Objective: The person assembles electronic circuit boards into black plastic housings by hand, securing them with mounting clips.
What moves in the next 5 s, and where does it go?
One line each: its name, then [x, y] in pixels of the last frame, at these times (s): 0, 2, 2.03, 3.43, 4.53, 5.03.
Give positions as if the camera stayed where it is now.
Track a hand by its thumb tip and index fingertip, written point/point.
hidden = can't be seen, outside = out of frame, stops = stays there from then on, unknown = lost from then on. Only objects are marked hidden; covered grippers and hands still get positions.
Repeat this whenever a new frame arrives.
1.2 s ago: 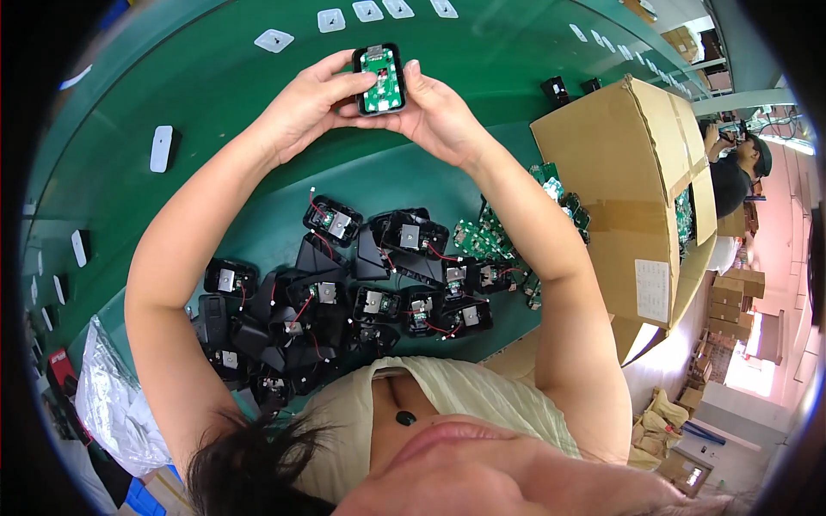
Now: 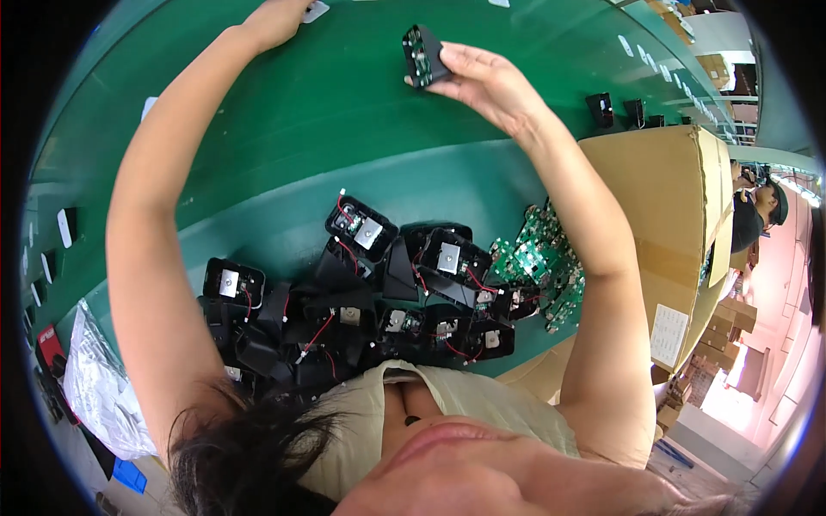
black housing with fitted circuit board: [423, 57] [300, 37] [290, 38] [212, 231] stops
white cover plate: [314, 12] [306, 44] [297, 47] [206, 239] stops
black plastic housing: [600, 110] [600, 110] [600, 110] [378, 364] [357, 340] [368, 322]
left hand: [303, 14]/outside [295, 46]/[287, 36] [282, 51]/[270, 51] [384, 407]/[400, 371] [378, 386]/[392, 374] [394, 385]/[399, 369]
right hand: [442, 46]/[418, 44] [320, 23]/[320, 14] [317, 19]/[319, 9] [424, 436]/[413, 426] [541, 215]/[556, 205] [474, 404]/[473, 387]

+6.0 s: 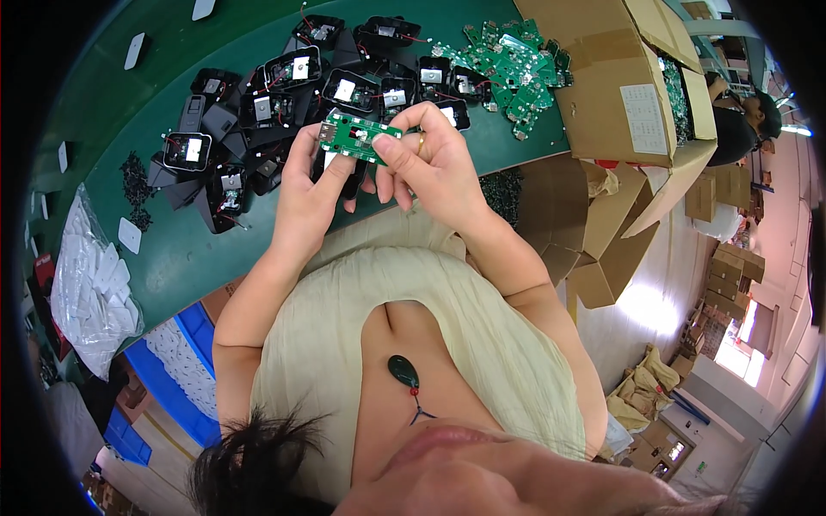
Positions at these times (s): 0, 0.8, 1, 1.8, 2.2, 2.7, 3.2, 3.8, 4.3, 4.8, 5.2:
black plastic housing: [338, 165] [344, 166] [346, 158] [341, 174] [346, 172] [346, 196] [343, 195] [322, 154] [322, 162] [329, 163] [310, 154]
green circuit board: [360, 138] [360, 154] [355, 167] [362, 160] [348, 160] [362, 180] [364, 174] [345, 142] [340, 142] [341, 140] [326, 137]
left hand: [349, 141]/[347, 131] [343, 150]/[340, 133] [348, 157]/[342, 133] [364, 175]/[349, 137] [345, 158]/[356, 153] [353, 174]/[369, 174] [365, 169]/[376, 166] [345, 157]/[333, 126] [336, 161]/[326, 123] [338, 164]/[331, 120] [330, 153]/[317, 124]
right hand: [382, 138]/[392, 133] [379, 156]/[390, 147] [381, 162]/[392, 152] [383, 163]/[394, 152] [372, 172]/[382, 127] [369, 178]/[361, 164] [368, 165]/[366, 154] [371, 133]/[370, 124] [371, 145]/[366, 136] [369, 159]/[364, 141] [354, 154]/[343, 125]

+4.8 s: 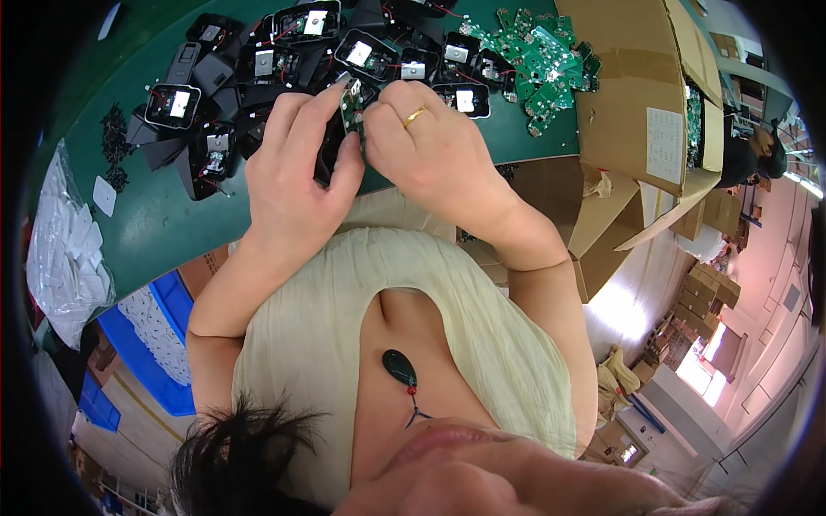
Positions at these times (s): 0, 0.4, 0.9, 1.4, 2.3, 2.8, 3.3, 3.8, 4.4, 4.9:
black plastic housing: [336, 134] [315, 121] [325, 154] [321, 113] [333, 104] [328, 99] [386, 27] outside outside outside
green circuit board: [352, 111] [334, 104] [351, 135] [329, 149] [338, 106] [329, 100] [391, 25] outside outside hidden
left hand: [345, 137]/[346, 87] [336, 123]/[326, 88] [321, 130]/[346, 112] [322, 117]/[341, 94] [294, 114]/[310, 75] [319, 99]/[317, 68] [381, 17]/outside outside unknown
right hand: [380, 135]/[379, 116] [362, 127]/[358, 94] [362, 182]/[338, 94] [343, 196]/[342, 139] [355, 113]/[352, 102] [352, 110]/[354, 67] [388, 44]/outside outside outside outside

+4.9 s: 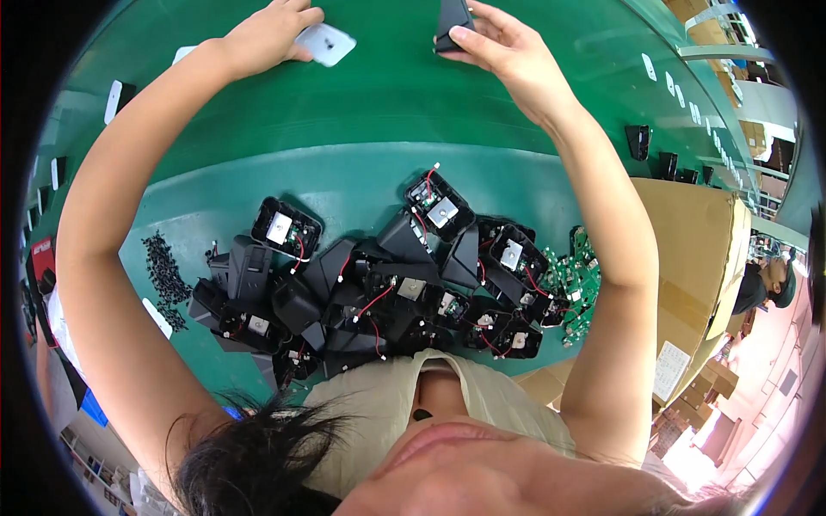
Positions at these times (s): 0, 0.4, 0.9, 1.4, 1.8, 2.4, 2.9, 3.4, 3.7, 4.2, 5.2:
black plastic housing: [453, 22] [351, 35] [337, 48] [327, 27] [320, 14] [228, 68] stops
white cover plate: [325, 44] [345, 53] [336, 60] [332, 36] [331, 21] [223, 64] [217, 60] stops
black plastic housing: [638, 142] [638, 142] [638, 142] [638, 142] [638, 142] [620, 120] [474, 408] [445, 420] [425, 415] [424, 416] [431, 420]
green circuit board: hidden hidden hidden hidden hidden hidden hidden hidden hidden [589, 193] [442, 380]
left hand: [302, 60]/[308, 27] [306, 38]/outside [305, 52]/[331, 22] [303, 67]/[322, 23] [301, 30]/[296, 22] [213, 60]/[213, 88] [452, 387]/[455, 301] [419, 390]/[430, 367] [409, 372]/[412, 355] [421, 369]/[419, 347] [429, 374]/[434, 355]
right hand: [447, 35]/[448, 7] [368, 32]/[366, 8] [352, 47]/[356, 31] [344, 41]/[338, 23] outside [603, 117]/[628, 116] [455, 372]/[463, 366] [583, 236]/[590, 227] [567, 197]/[588, 188] [587, 195]/[603, 183] [464, 404]/[470, 383]

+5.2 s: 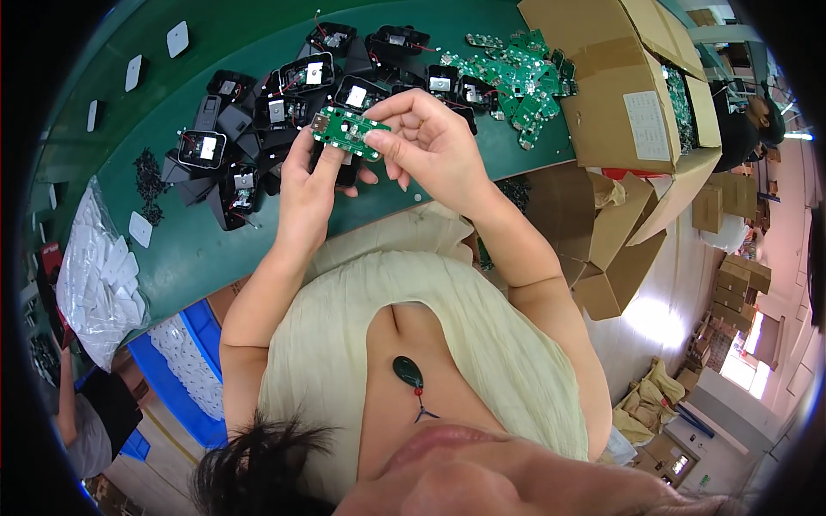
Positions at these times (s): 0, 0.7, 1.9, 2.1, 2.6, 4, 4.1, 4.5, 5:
black plastic housing: [336, 155] [351, 181] [324, 161] [328, 161] [333, 161] [336, 171] [334, 169] [328, 143] [338, 140]
green circuit board: [350, 132] [362, 150] [346, 136] [345, 134] [346, 132] [341, 194] [339, 196] [338, 169] [345, 138]
left hand: [339, 134]/[347, 127] [375, 159]/[373, 147] [339, 150]/[333, 113] [339, 150]/[333, 113] [342, 148]/[336, 114] [332, 162]/[352, 138] [329, 163]/[348, 139] [327, 151]/[321, 114] [309, 144]/[315, 107]
right hand: [372, 137]/[373, 118] [370, 147]/[367, 134] [377, 145]/[369, 137] [374, 153]/[373, 141] [372, 148]/[374, 140] [362, 239]/[326, 148] [355, 239]/[331, 168] [355, 178]/[348, 168] [353, 142]/[359, 133]

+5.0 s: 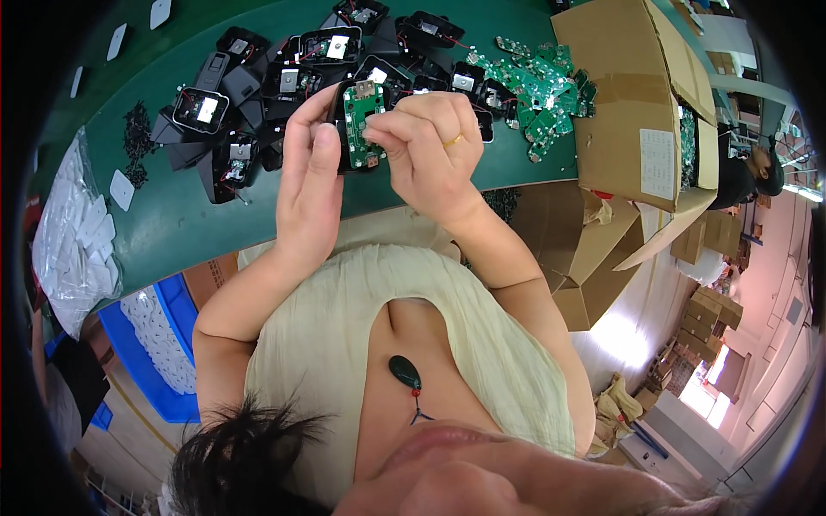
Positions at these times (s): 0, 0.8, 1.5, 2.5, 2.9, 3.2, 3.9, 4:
black plastic housing: [357, 124] [347, 119] outside outside outside outside hidden hidden
green circuit board: [365, 124] [347, 120] outside outside outside hidden hidden hidden
left hand: [327, 124]/[337, 84] [342, 116]/[342, 78] unknown
right hand: [372, 129]/[383, 121] [359, 142]/[375, 72] outside outside outside outside outside outside

